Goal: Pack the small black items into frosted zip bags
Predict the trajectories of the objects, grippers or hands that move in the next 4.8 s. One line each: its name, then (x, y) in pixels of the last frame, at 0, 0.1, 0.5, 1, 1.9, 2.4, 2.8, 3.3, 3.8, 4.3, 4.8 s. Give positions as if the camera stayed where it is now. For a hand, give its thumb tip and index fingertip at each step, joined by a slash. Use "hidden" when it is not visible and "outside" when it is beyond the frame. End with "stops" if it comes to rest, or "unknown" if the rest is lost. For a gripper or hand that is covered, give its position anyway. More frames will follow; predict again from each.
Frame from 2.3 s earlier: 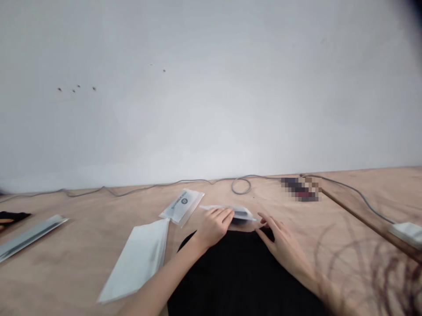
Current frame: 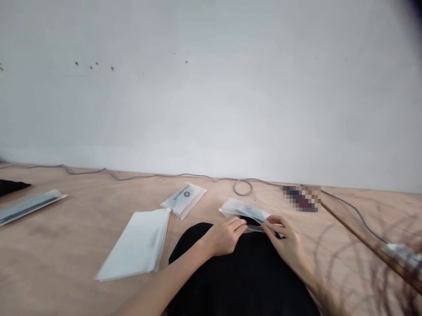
black T-shirt: (251, 220) (253, 222) (249, 228) (249, 230) (249, 219) (246, 229) (252, 234) (249, 235) (251, 228) (241, 223) (238, 224)
frosted zip bag with logo: (245, 213) (245, 213) (244, 213) (238, 211) (251, 201) stops
left hand: (239, 235)/(249, 229) (244, 234)/(255, 226) (247, 233)/(247, 219) (242, 239)/(245, 231) (237, 217)/(243, 222) (235, 221)/(243, 214) (236, 212)/(240, 209) (242, 224)/(243, 220) (248, 241)/(243, 214) (226, 197)/(233, 202) (234, 190)/(239, 193)
right hand: (264, 226)/(261, 226) (265, 226)/(261, 226) (261, 232)/(255, 231) (265, 229)/(258, 224) (271, 230)/(268, 220) (264, 230)/(266, 225) (276, 221)/(267, 224) (265, 222)/(257, 225) (260, 243)/(256, 217) (262, 236)/(259, 213) (270, 231)/(267, 223)

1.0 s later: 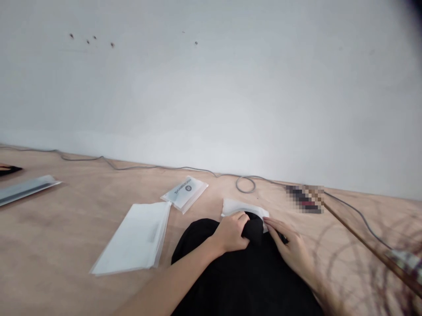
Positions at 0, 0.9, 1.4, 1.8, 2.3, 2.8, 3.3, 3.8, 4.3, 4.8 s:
black T-shirt: (253, 228) (254, 218) (251, 228) (257, 233) (254, 234) (257, 227) (247, 222) (244, 223) (241, 227) (240, 251)
frosted zip bag with logo: (244, 209) (263, 202) stops
left hand: (245, 237)/(249, 229) (242, 215)/(247, 220) (240, 219)/(248, 212) (240, 209)/(244, 206) (248, 223)/(247, 218) (255, 241)/(249, 212) (233, 193)/(239, 199) (243, 187)/(247, 190) (234, 175)/(232, 189) (220, 198)/(220, 199)
right hand: (270, 228)/(262, 222) (276, 230)/(273, 219) (270, 230)/(272, 224) (283, 221)/(271, 223) (272, 222)/(262, 224) (266, 243)/(262, 216) (268, 236)/(265, 212) (276, 231)/(272, 222) (281, 235)/(272, 220) (285, 221)/(286, 215)

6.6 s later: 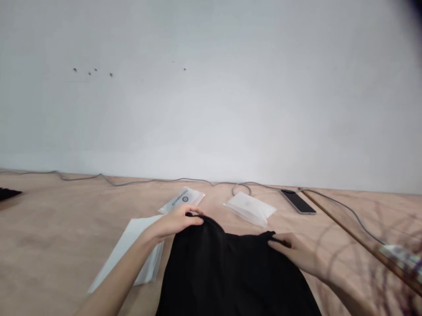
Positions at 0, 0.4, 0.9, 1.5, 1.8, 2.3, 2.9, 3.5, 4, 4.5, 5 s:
black T-shirt: (234, 270) (237, 271) (245, 288) hidden hidden (240, 284) (241, 273) (241, 289) stops
black T-shirt: hidden hidden hidden hidden hidden hidden hidden hidden hidden (184, 195) (236, 257)
frosted zip bag with logo: (182, 201) (182, 201) (182, 201) (182, 201) (182, 201) (182, 201) (182, 201) (186, 202) (185, 201) (190, 192) (243, 259)
left hand: (204, 222)/(207, 219) (198, 223)/(200, 216) (244, 252)/(251, 235) (176, 177)/(195, 179) (170, 197)/(174, 194) (198, 234)/(194, 229) (202, 219)/(200, 220) (188, 215)/(187, 209) (186, 215)/(187, 215) (175, 200)/(173, 200) (213, 220)/(214, 234)

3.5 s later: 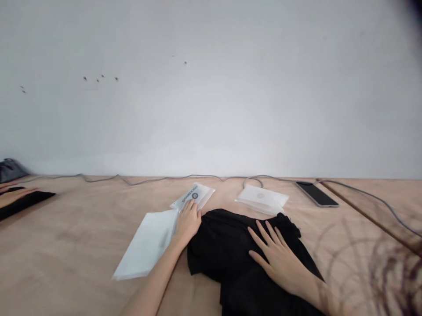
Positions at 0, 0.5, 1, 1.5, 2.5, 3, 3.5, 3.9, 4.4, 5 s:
black T-shirt: hidden hidden (193, 191) (249, 251) (263, 284) (246, 211) (240, 231) (237, 230) (259, 232) (271, 217)
frosted zip bag with logo: (194, 197) (193, 197) (197, 187) (253, 255) (257, 274) (252, 214) (249, 239) (247, 234) (252, 239) (227, 210)
left hand: (199, 210)/(198, 204) (197, 210)/(197, 210) (184, 196)/(183, 196) (223, 215)/(225, 228) (246, 244)/(246, 255) (221, 217)/(233, 213) (236, 235)/(239, 224) (237, 239)/(236, 223) (240, 237)/(240, 226) (223, 221)/(233, 218)
right hand: (252, 253)/(247, 228) (253, 267)/(241, 239) (254, 248)/(245, 225) (271, 224)/(262, 223) unknown

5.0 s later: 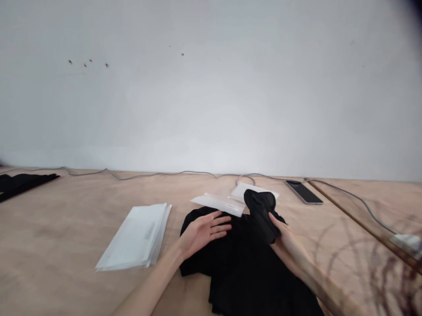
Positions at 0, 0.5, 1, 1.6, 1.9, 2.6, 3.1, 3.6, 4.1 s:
black T-shirt: (262, 213) (242, 233) (254, 238) (243, 239) (246, 230) (237, 240) (228, 229) (248, 223) (247, 259)
frosted zip bag with logo: (218, 204) (218, 204) (218, 204) (218, 204) (219, 199) (215, 195) stops
left hand: (216, 216)/(225, 214) (232, 237)/(234, 236) (216, 223)/(225, 215) (224, 222)/(228, 225) (224, 227)/(217, 202) (208, 203)/(220, 207) (205, 210)/(204, 206) (173, 185)/(174, 177) (201, 212)/(204, 209)
right hand: (267, 213)/(259, 212) (255, 224)/(255, 234) (269, 212)/(263, 215) (260, 239)/(259, 232) (267, 217)/(264, 220) (279, 209)/(279, 210) (263, 219)/(259, 215) (341, 190)/(340, 181) (283, 225)/(273, 212)

